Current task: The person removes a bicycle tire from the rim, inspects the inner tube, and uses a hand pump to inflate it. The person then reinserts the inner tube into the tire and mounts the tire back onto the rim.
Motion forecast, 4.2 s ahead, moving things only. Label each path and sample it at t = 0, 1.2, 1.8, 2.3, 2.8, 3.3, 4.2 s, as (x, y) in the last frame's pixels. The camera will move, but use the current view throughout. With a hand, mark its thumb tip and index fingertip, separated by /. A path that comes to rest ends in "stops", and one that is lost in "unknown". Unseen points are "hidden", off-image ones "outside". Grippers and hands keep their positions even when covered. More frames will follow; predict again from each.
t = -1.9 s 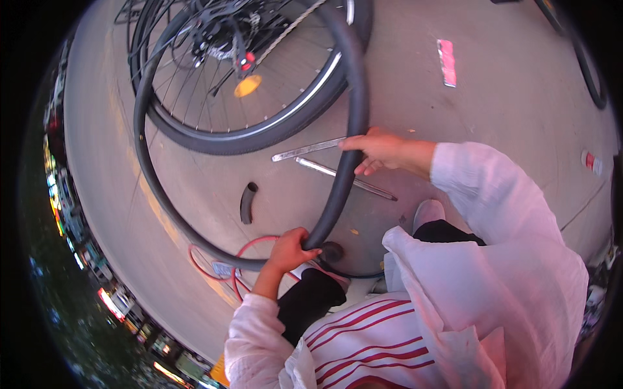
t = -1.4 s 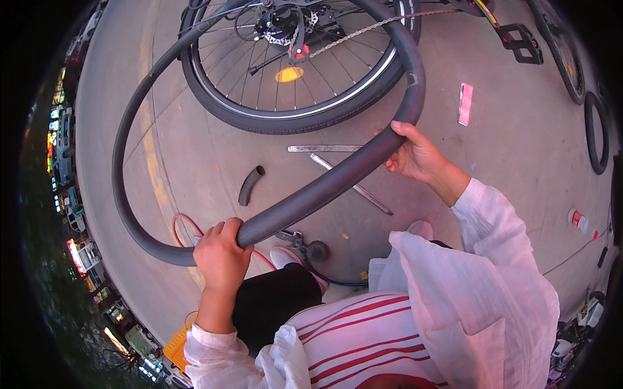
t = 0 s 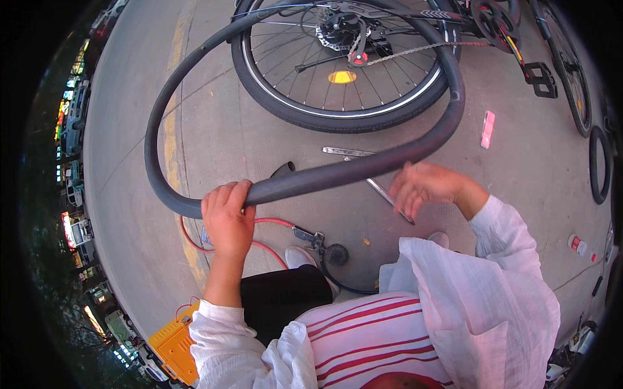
black bicycle inner tube: (326, 176) (326, 181) (336, 153) (333, 161) (354, 179) (355, 204) (356, 199)
left hand: (250, 204)/(250, 183) (193, 202)/(187, 186) (189, 201)/(186, 188) (195, 202)/(193, 191) (280, 247)/(273, 226) (312, 225)/(307, 215) (323, 223)/(314, 207)
right hand: (403, 175)/(392, 182) (427, 169)/(420, 148) (429, 138)/(432, 127) (422, 139)/(427, 124) (417, 147)/(418, 131) (389, 196)/(388, 213) (393, 177)/(370, 198)

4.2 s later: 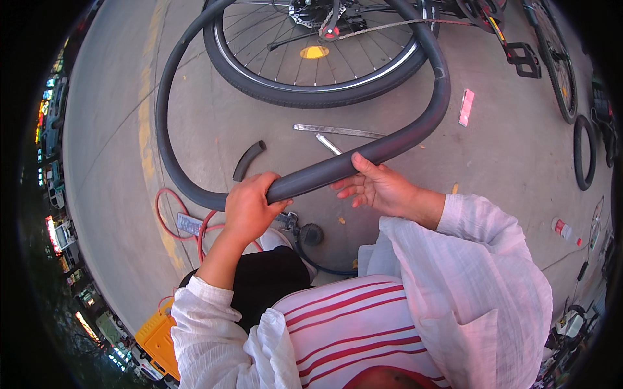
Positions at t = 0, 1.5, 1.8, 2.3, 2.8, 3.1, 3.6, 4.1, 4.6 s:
black bicycle inner tube: (321, 175) (311, 147) (313, 137) (315, 146) (307, 158) (307, 163) (301, 148) (299, 152) (291, 128)
left hand: (288, 202)/(277, 185) (239, 177)/(234, 158) (225, 173)/(221, 153) (235, 180)/(229, 164) (257, 181)/(256, 158) (236, 199)/(235, 175) (228, 174)/(223, 156) (193, 182)/(195, 163) (167, 160)/(161, 145)
right hand: (359, 151)/(336, 173) (369, 129)/(345, 138) (393, 105)/(376, 119) (388, 116)/(375, 120) (364, 132)/(347, 144) (380, 142)/(359, 135) (387, 133)/(362, 126) (443, 131)/(424, 115) (431, 129)/(410, 117)

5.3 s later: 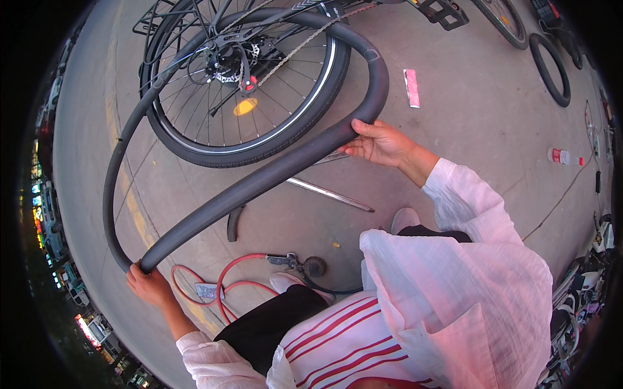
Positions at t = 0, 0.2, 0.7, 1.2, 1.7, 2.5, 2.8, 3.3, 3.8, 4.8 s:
black bicycle inner tube: (268, 176) (265, 178) (257, 183) (252, 186) (265, 207) (287, 246) (283, 248) (275, 224) (268, 202) (248, 193)
left hand: (147, 267)/(140, 263) (146, 267)/(140, 264) (147, 266)/(141, 264) (148, 265)/(143, 264) (157, 265)/(151, 252) (155, 236)/(176, 238) (155, 243)/(176, 240) (172, 238)/(187, 243) (188, 217)/(205, 221) (167, 226)/(177, 220)
right hand: (356, 120)/(343, 127) (356, 121)/(338, 124) (358, 122)/(335, 120) (354, 114)/(341, 124) (354, 110)/(348, 127) (370, 132)/(374, 139) (368, 134)/(373, 142) (348, 143)/(345, 154) (385, 133)/(360, 128) (375, 127)/(362, 130)

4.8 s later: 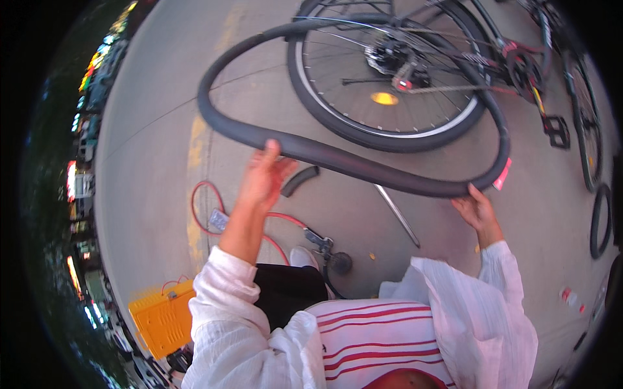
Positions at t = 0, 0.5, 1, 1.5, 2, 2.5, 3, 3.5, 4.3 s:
black bicycle inner tube: (355, 166) (379, 152) (388, 148) (387, 156) (378, 170) (384, 177) (385, 166) (383, 169) (380, 180)
left hand: (268, 140)/(278, 143) (241, 139)/(253, 140) (240, 138)/(253, 138) (254, 144)/(269, 153) (284, 156)/(293, 165) (268, 182)/(274, 184) (256, 182)/(261, 183) (259, 183)/(264, 184) (267, 187)/(270, 188)
right hand: (470, 183)/(458, 180) (483, 163)/(469, 163) (492, 162)/(479, 154) (486, 158)/(471, 149) (456, 162)/(436, 162) (470, 135)/(463, 148) (477, 136)/(466, 133) (476, 137)/(465, 134) (468, 141)/(455, 145)

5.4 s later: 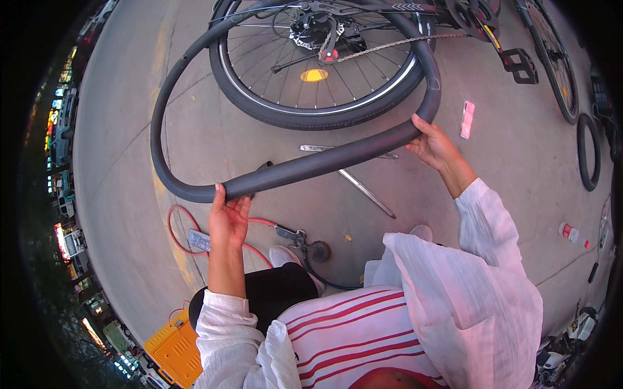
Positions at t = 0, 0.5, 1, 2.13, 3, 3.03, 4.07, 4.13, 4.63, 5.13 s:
black bicycle inner tube: (321, 162) (312, 166) (316, 170) (303, 175) (323, 169) (323, 171) (324, 129) (321, 129) (323, 134) (317, 140)
left hand: (216, 183)/(229, 185) (214, 181)/(229, 183) (212, 178)/(233, 186) (207, 180)/(227, 170) (253, 183)/(279, 171) (256, 183)/(284, 172) (287, 158)/(281, 140) stops
right hand: (415, 115)/(408, 121) (416, 114)/(410, 124) (420, 107)/(414, 124) (402, 149)/(386, 159) (411, 136)/(374, 139) (403, 138)/(366, 142) (391, 103)/(372, 110) (385, 102)/(365, 109) (384, 116)/(366, 122) (374, 127)/(355, 130)

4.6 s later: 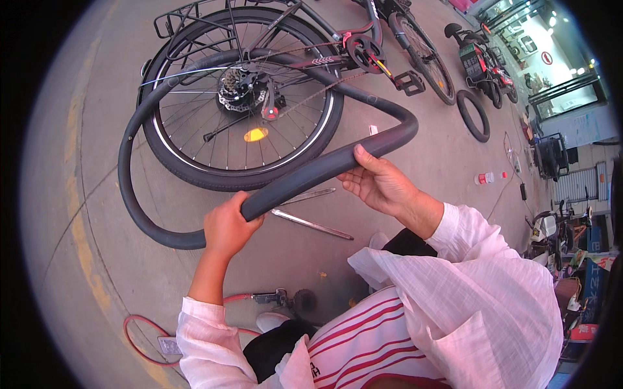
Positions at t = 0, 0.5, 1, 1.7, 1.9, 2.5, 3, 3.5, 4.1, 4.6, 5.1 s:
black bicycle inner tube: (304, 177) (305, 182) (309, 178) (295, 183) (295, 184) (293, 190) (284, 192) (273, 186) (271, 201) (265, 205) (267, 208)
left hand: (263, 215)/(251, 200) (270, 212)/(259, 199) (271, 211)/(259, 199) (239, 211)/(231, 199) (239, 217)/(229, 202) (253, 227)/(236, 215) (223, 240)/(211, 222) (187, 226)/(181, 210) (162, 254)/(155, 239) (159, 261)/(151, 246) (169, 270)/(163, 257)
right hand: (360, 146)/(342, 156) (359, 155)/(339, 163) (366, 150)/(341, 162) (372, 144)/(351, 157) (370, 145)/(347, 159) (369, 144)/(343, 164) (377, 139)/(360, 151) (372, 141)/(350, 155) (366, 143)/(345, 159) (347, 146)/(336, 164) (342, 144)/(330, 161)

